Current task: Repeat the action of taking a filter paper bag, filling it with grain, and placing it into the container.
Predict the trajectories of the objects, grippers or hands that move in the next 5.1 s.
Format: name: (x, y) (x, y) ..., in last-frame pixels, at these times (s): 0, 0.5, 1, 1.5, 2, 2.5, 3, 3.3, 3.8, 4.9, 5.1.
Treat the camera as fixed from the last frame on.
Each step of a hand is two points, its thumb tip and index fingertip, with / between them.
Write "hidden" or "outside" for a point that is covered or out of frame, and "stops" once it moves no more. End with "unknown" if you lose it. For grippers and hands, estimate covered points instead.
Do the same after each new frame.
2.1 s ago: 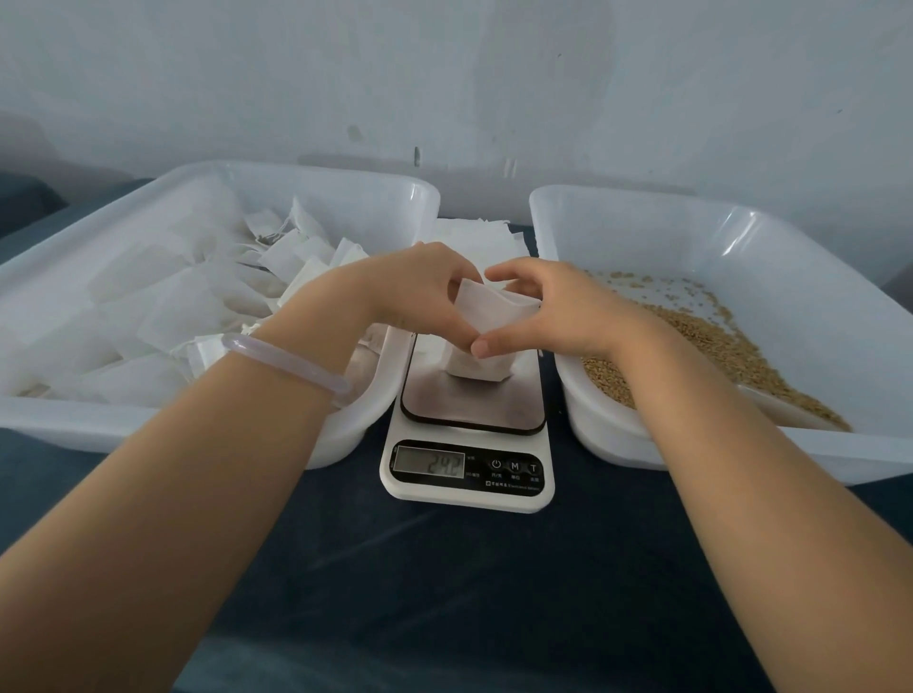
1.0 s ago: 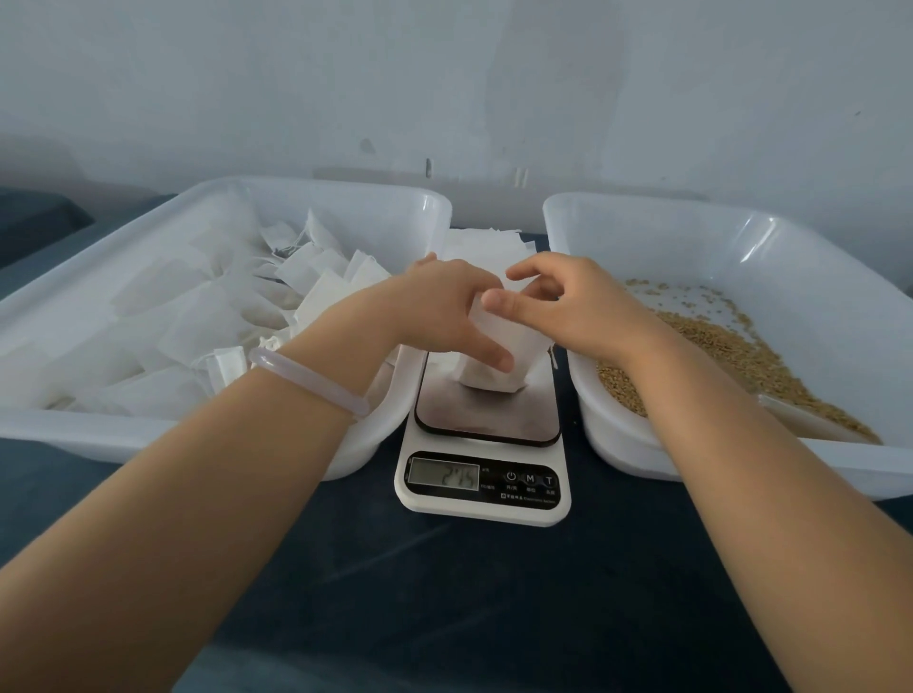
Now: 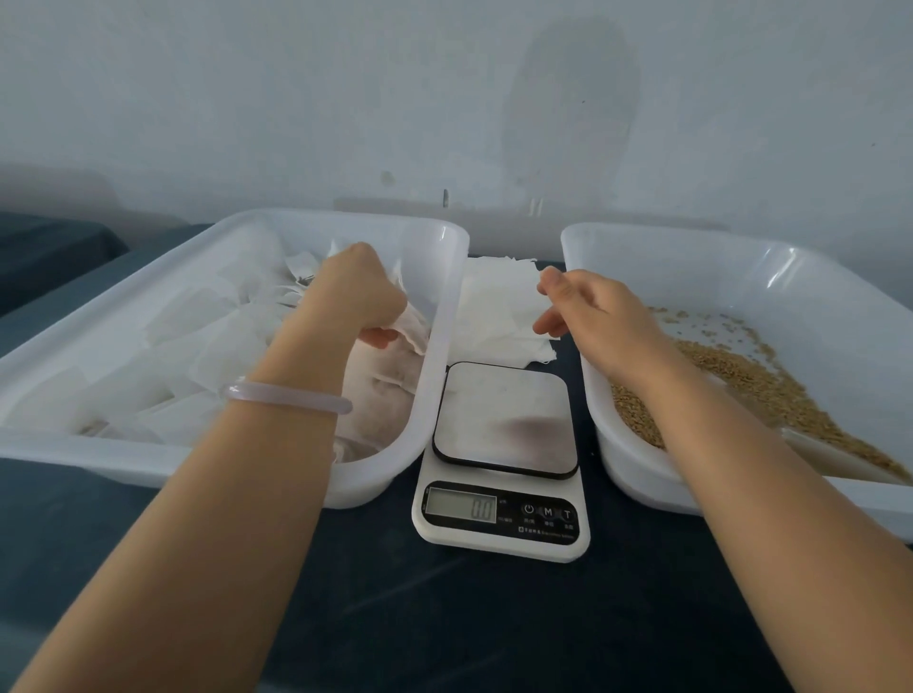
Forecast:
white filter paper bag: (395, 286) (345, 338) (345, 338) hidden hidden hidden hidden hidden hidden hidden hidden
white filter paper bag: hidden hidden hidden hidden (515, 271) (526, 255) (554, 280) (545, 319) (547, 319) (558, 316) (559, 321)
left hand: (367, 303)/(383, 297) (317, 402)/(318, 372) (466, 312)/(485, 306) (455, 319)/(474, 297) (458, 319)/(475, 296) (482, 280)/(480, 276) (549, 275)/(541, 281) (562, 310)/(530, 303) (545, 326)/(519, 330) (539, 340)/(501, 316) (521, 337)/(503, 318)
right hand: (547, 265)/(532, 295) (540, 272)/(529, 302) (531, 310)/(525, 308) (514, 321)/(510, 320) (486, 309)/(494, 310) (571, 233)/(586, 257) (587, 294)/(586, 280) (563, 313)/(563, 268) (573, 293)/(584, 309) (584, 303)/(582, 299) (575, 313)/(562, 321)

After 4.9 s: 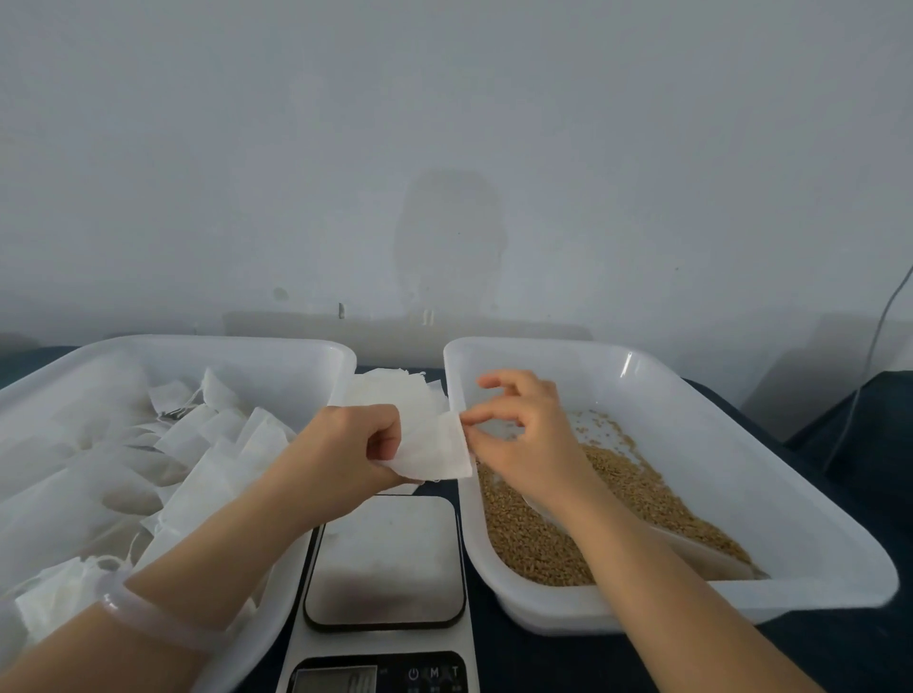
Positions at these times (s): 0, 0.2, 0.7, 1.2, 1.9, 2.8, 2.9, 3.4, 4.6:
white filter paper bag: (428, 447) (429, 452) (436, 452) (434, 474) (414, 449) (410, 451) stops
clear plastic scoop: (682, 549) (682, 549) (682, 549) (682, 549) (600, 518) (593, 452) (575, 473) (590, 535) (647, 498)
left hand: (414, 471)/(368, 457) (397, 469)/(370, 459) (416, 479)/(366, 460) (470, 538)/(456, 401) (457, 460)/(423, 432) (451, 455)/(422, 441) (452, 456)/(419, 441) (450, 459)/(421, 440) (451, 464)/(421, 441)
right hand: (452, 431)/(450, 429) (444, 444)/(433, 453) (453, 460)/(438, 447) (449, 481)/(440, 478) (649, 577)/(646, 541) (633, 496)/(622, 475) (636, 507)/(615, 487) (633, 561)/(623, 521) (699, 504)/(678, 472)

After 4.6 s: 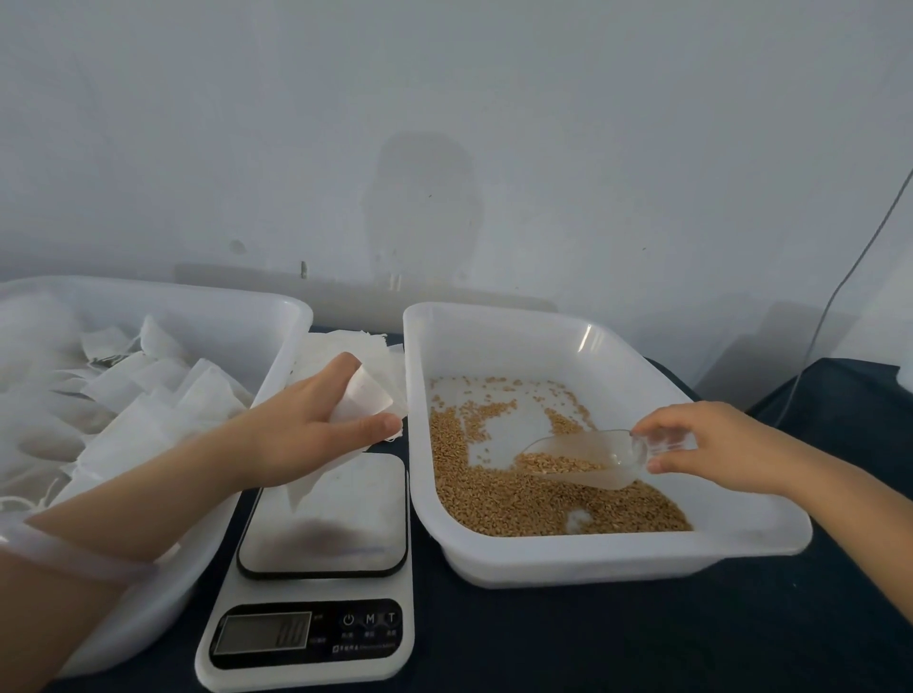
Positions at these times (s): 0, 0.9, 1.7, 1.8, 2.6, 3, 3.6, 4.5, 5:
white filter paper bag: (355, 407) (500, 381) (528, 420) (530, 424) (511, 460) (505, 459) (517, 454) (490, 437) (483, 398)
clear plastic scoop: (592, 459) (620, 380) (638, 376) (640, 376) (606, 396) (601, 403) (601, 417) (590, 370) (592, 458)
left hand: (395, 413)/(369, 394) (542, 386)/(505, 353) (577, 425)/(537, 385) (579, 432)/(540, 390) (559, 484)/(534, 408) (559, 483)/(546, 426) (552, 490)/(555, 412) (525, 445)/(523, 379) (507, 384)/(501, 342)
right hand: (641, 466)/(624, 436) (662, 407)/(645, 369) (696, 383)/(672, 343) (697, 383)/(672, 345) (657, 404)/(637, 364) (654, 408)/(632, 370) (637, 411)/(610, 373) (644, 348)/(615, 313) (626, 445)/(603, 409)

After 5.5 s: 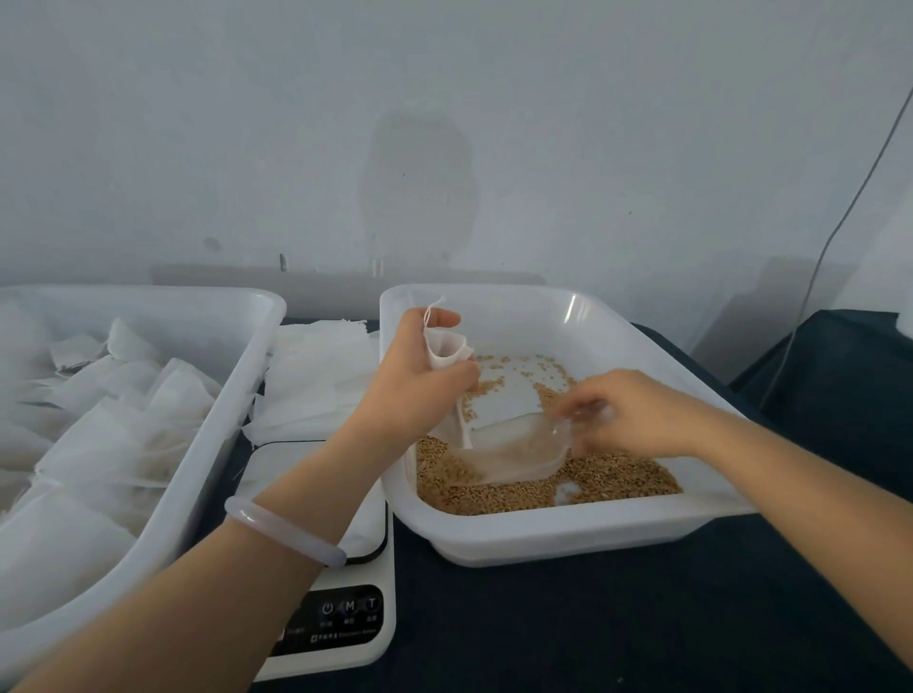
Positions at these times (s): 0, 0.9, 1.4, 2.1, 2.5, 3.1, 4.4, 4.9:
white filter paper bag: (449, 379) (463, 421) (459, 425) (460, 408) (458, 404) (326, 386) (302, 471) (303, 465)
clear plastic scoop: (521, 447) (551, 327) (548, 325) (585, 383) (521, 458) (473, 450) stops
left hand: (472, 363)/(463, 320) (498, 405)/(476, 335) (496, 405)/(477, 337) (491, 384)/(485, 336) (493, 345)/(506, 346) (378, 357)/(371, 313) (301, 481)/(278, 466) (304, 480)/(309, 453)
right hand: (561, 450)/(538, 411) (605, 316)/(578, 280) (600, 304)/(574, 268) (623, 415)/(608, 375) (520, 445)/(519, 396) (313, 389)/(322, 387) (310, 479)/(321, 482) (259, 488)/(310, 465)

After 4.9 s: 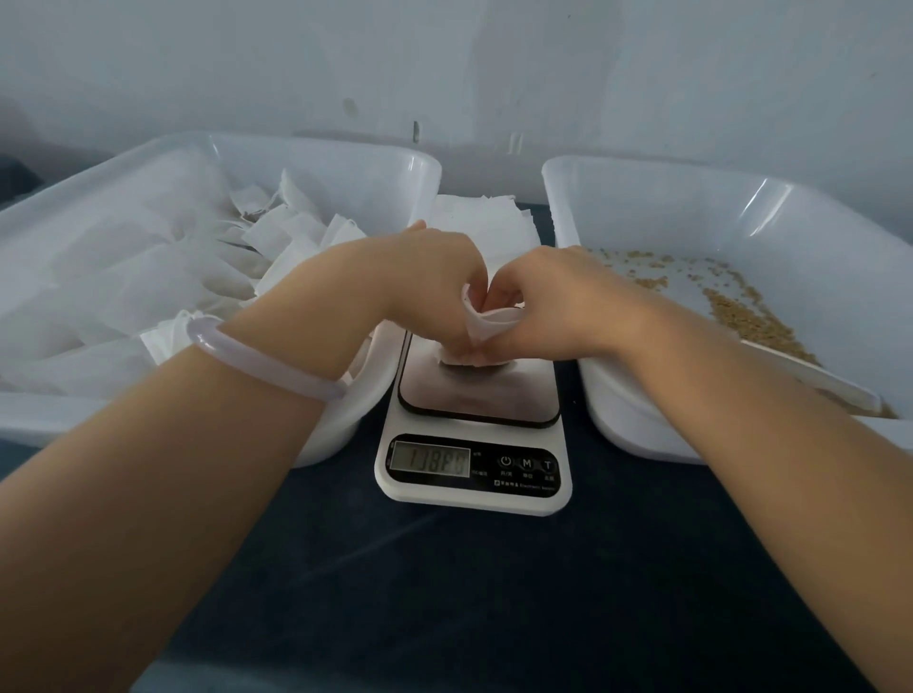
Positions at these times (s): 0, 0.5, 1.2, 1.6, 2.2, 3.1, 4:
white filter paper bag: (482, 326) (485, 328) (509, 264) (565, 240) (556, 261) (540, 208) (537, 223)
clear plastic scoop: (792, 372) (792, 372) (792, 372) (792, 372) (792, 372) (792, 372) (746, 250)
left hand: (479, 342)/(484, 316) (477, 343)/(483, 314) (548, 314)/(544, 256) (560, 338)/(576, 300) (523, 296)/(525, 269) (558, 275)/(542, 255) (562, 287)/(551, 266)
right hand: (454, 337)/(485, 328) (456, 349)/(482, 323) (520, 257)/(541, 206) (586, 219)/(597, 218) (601, 250)/(572, 245) (775, 371)/(745, 325) (789, 311)/(779, 284)

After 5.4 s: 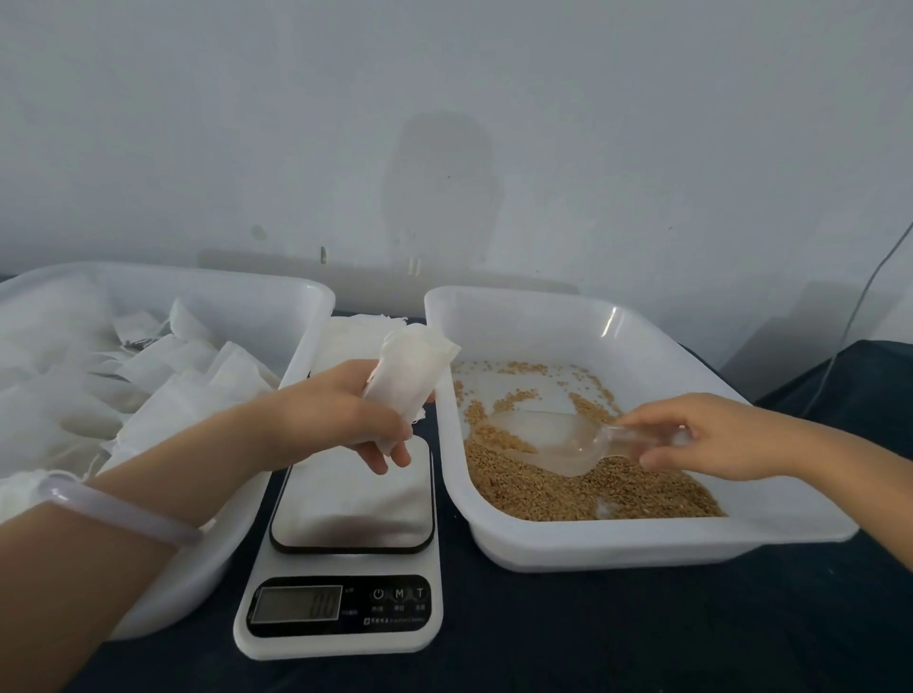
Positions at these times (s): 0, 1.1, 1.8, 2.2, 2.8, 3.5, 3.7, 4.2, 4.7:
white filter paper bag: (407, 376) (402, 352) (552, 370) (557, 384) (559, 383) (507, 335) (479, 324) (371, 344) (361, 430)
clear plastic scoop: (564, 442) (640, 415) (715, 330) (691, 328) (684, 335) (625, 428) (562, 472) (537, 471) (537, 471)
left hand: (405, 436)/(428, 413) (419, 417)/(433, 386) (556, 415)/(549, 382) (563, 427)/(553, 395) (565, 422)/(554, 392) (539, 357)/(540, 362) (514, 298)/(523, 318) (381, 306)/(423, 324) (366, 435)/(316, 432)
right hand: (631, 462)/(602, 430) (717, 437)/(696, 399) (834, 307)/(778, 260) (796, 292)/(738, 246) (779, 302)/(742, 251) (696, 443)/(680, 412) (631, 489)/(609, 452) (387, 358)/(380, 347) (374, 443)/(406, 444)

